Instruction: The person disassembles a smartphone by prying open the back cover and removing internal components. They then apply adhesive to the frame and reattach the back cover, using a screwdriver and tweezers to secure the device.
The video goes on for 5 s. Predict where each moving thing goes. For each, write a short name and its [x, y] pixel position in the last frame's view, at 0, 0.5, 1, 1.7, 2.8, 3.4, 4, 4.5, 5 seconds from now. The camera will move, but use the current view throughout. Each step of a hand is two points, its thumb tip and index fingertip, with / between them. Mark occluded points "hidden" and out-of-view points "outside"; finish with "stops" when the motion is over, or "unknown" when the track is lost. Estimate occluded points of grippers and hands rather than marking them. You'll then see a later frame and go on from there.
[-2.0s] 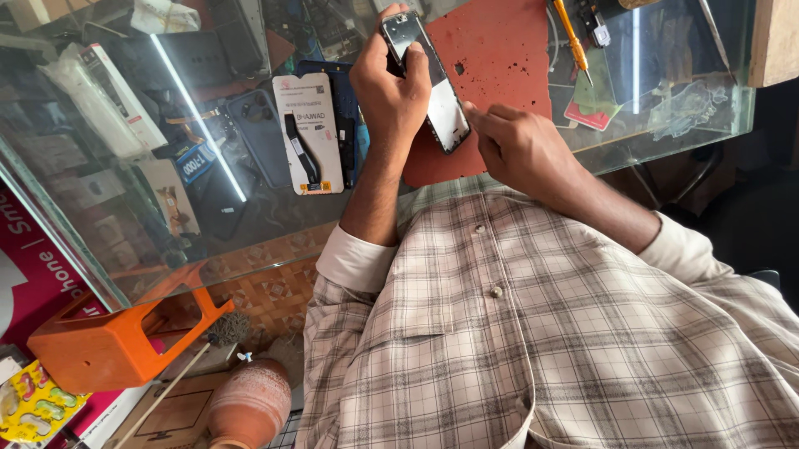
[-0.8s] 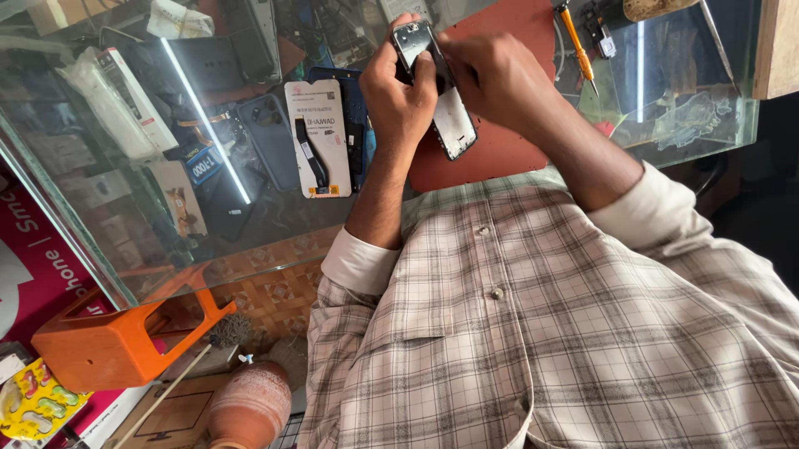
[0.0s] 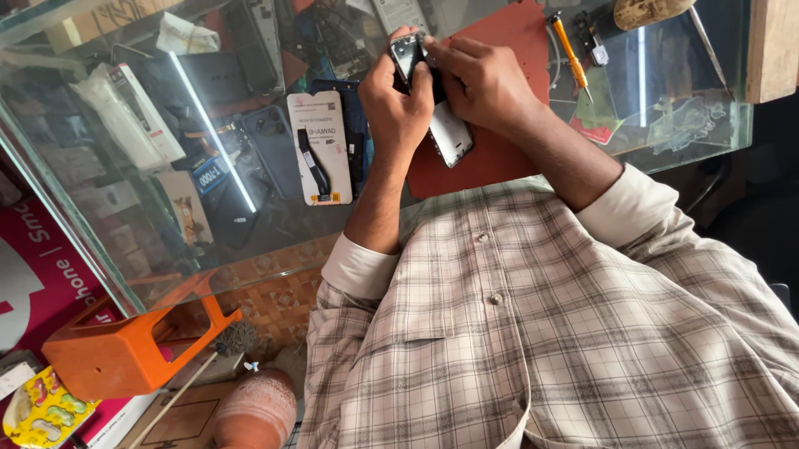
black tweezers: hidden hidden hidden [518, 124] [490, 71] [491, 71] [493, 30] [495, 21] [495, 23]
left hand: [417, 66]/[409, 29] [415, 65]/[407, 27] [420, 69]/[409, 28] [423, 68]/[416, 34] [428, 71]/[420, 34] stops
right hand: [443, 69]/[426, 40] [439, 70]/[420, 40] [486, 67]/[468, 32] [514, 127]/[499, 101] [455, 56]/[452, 47] [456, 61]/[453, 50] [451, 42]/[457, 33] [457, 35]/[455, 29] [452, 35]/[454, 27]

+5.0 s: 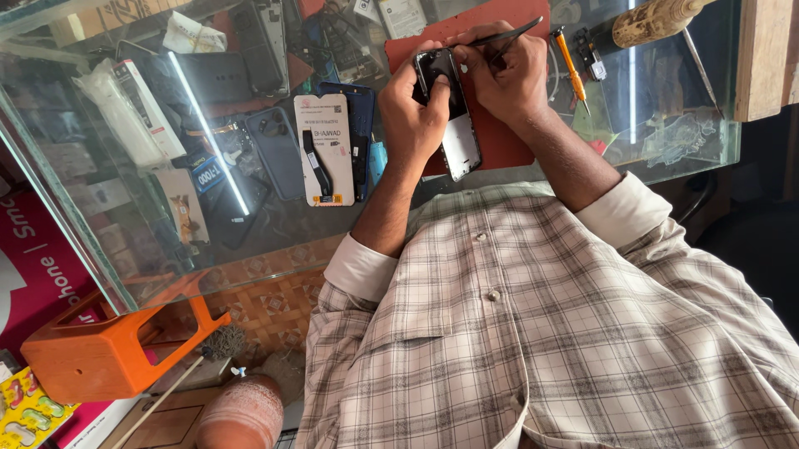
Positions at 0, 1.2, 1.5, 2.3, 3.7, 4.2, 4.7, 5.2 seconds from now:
opened smartphone frame: [448, 114] [447, 112] [445, 109] [448, 107] [431, 114] stops
black tweezers: [503, 36] [501, 44] [513, 107] [525, 151] [545, 74] stops
grimy squeeze bottle with needle nozzle: [654, 21] [654, 21] [654, 21] [654, 21] [589, 96] [549, 131] stops
left hand: [438, 79]/[434, 45] [438, 77]/[434, 44] [436, 76]/[430, 42] [437, 74]/[431, 41] [421, 106]/[398, 68] [414, 107]/[384, 72] stops
right hand: [461, 45]/[463, 38] [469, 54]/[472, 52] [484, 114]/[487, 109] [501, 162]/[501, 155] [584, 116]/[596, 77] [536, 145]/[542, 106] [535, 146]/[542, 108] [536, 151]/[541, 115]

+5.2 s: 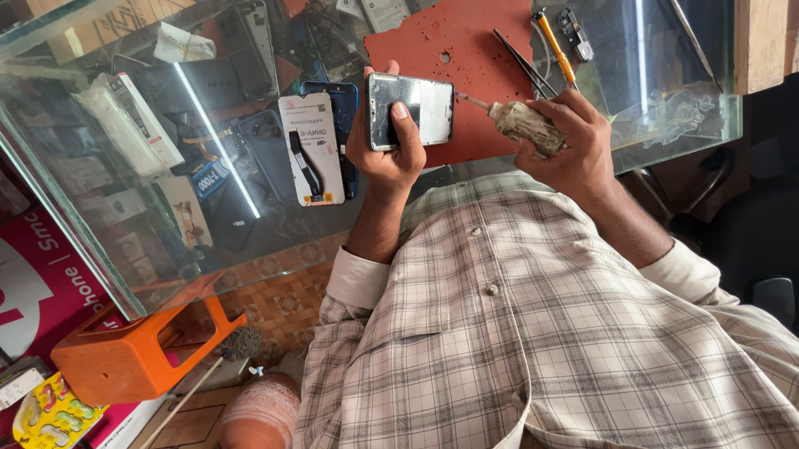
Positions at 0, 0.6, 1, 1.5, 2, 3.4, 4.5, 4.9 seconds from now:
grimy squeeze bottle with needle nozzle: [531, 126] [526, 161] [526, 159] [527, 146] [526, 148] [533, 130] [533, 119] [537, 116]
right hand: [528, 140]/[530, 102] [528, 174]/[527, 138] [530, 172]/[528, 137] [527, 160]/[529, 125] [528, 162]/[528, 128] [526, 138]/[542, 111] [526, 125]/[543, 99] [529, 122]/[547, 96]

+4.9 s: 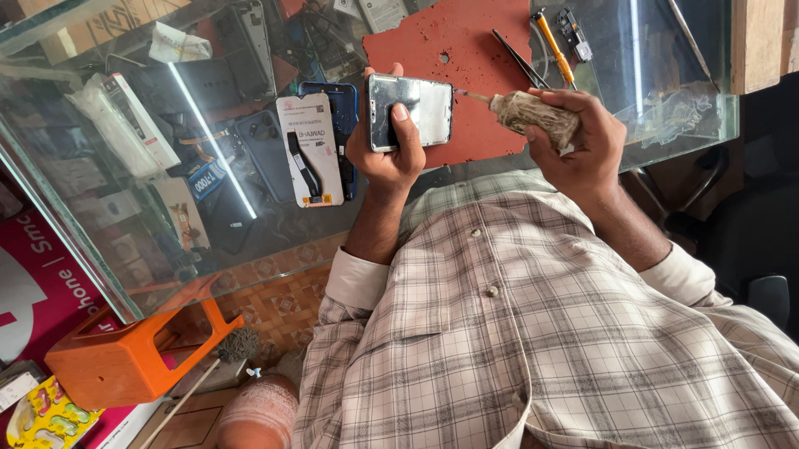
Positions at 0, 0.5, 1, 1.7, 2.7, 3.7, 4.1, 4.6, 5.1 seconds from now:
grimy squeeze bottle with needle nozzle: [537, 117] [533, 112] [533, 113] [533, 113] [657, 49] [537, 110] [535, 111] [534, 124] [538, 98]
right hand: [528, 123]/[546, 97] [524, 121]/[543, 93] [524, 121]/[541, 95] [524, 119]/[542, 95] [661, 96]/[675, 72] [528, 117]/[553, 83] [528, 116]/[550, 86] [527, 131]/[545, 96] [530, 110]/[555, 75]

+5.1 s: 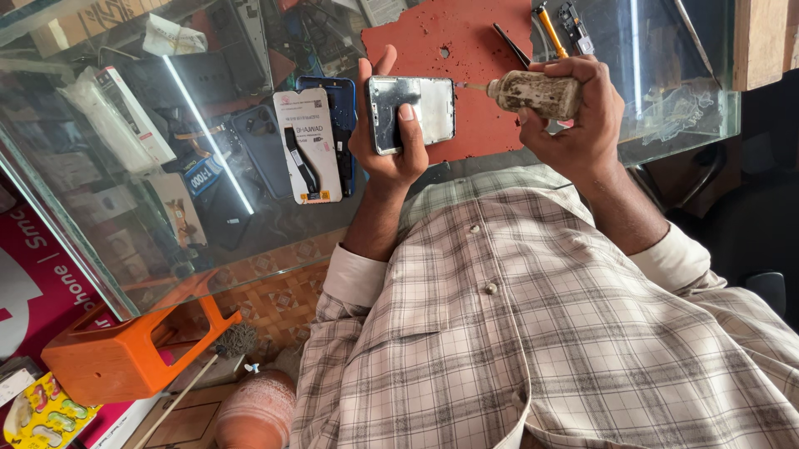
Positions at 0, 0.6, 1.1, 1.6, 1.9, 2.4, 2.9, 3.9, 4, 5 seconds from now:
black tweezers: [514, 47] [514, 47] [514, 47] [514, 47] [514, 47] [538, 56] [498, 75] [490, 90] stops
grimy squeeze bottle with needle nozzle: [538, 95] [538, 97] [608, 68] [677, 24] outside stops
left hand: [402, 107]/[358, 63] [402, 106]/[358, 63] [411, 109]/[372, 70] [409, 110]/[367, 77] [409, 111]/[366, 78] [404, 107]/[357, 75] stops
right hand: [530, 106]/[555, 71] [529, 107]/[555, 73] [601, 82]/[647, 54] outside [676, 13]/outside [532, 66]/[528, 41] [517, 94]/[493, 78] [488, 98]/[465, 80] [487, 97]/[463, 81] [484, 105]/[465, 79]

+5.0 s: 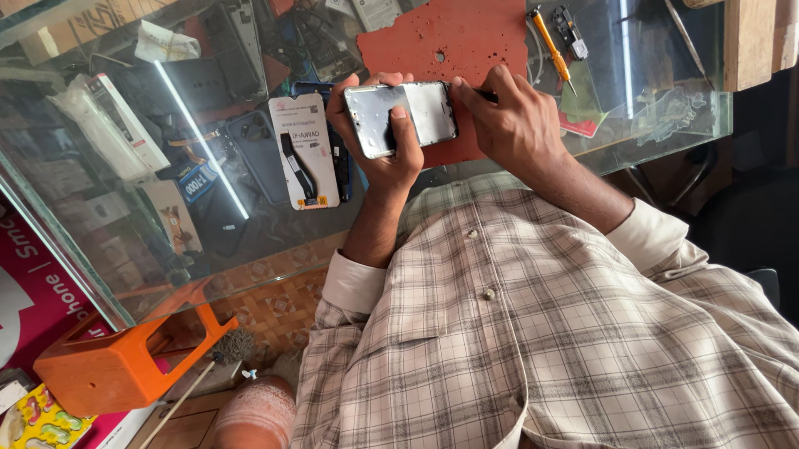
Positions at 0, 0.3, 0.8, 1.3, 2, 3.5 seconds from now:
opened smartphone frame: [402, 118] [410, 121] [409, 128] [409, 129] [408, 130] [412, 135]
black tweezers: [484, 95] [483, 94] [482, 141] [484, 134] [464, 114] [448, 97]
left hand: [402, 107]/[351, 76] [415, 114]/[374, 88] [428, 126]/[376, 103] [425, 128]/[380, 111] stops
right hand: [476, 107]/[457, 81] [476, 105]/[455, 83] [497, 152]/[478, 127] [503, 157]/[482, 128] [483, 145]/[467, 108] [462, 141]/[459, 89]

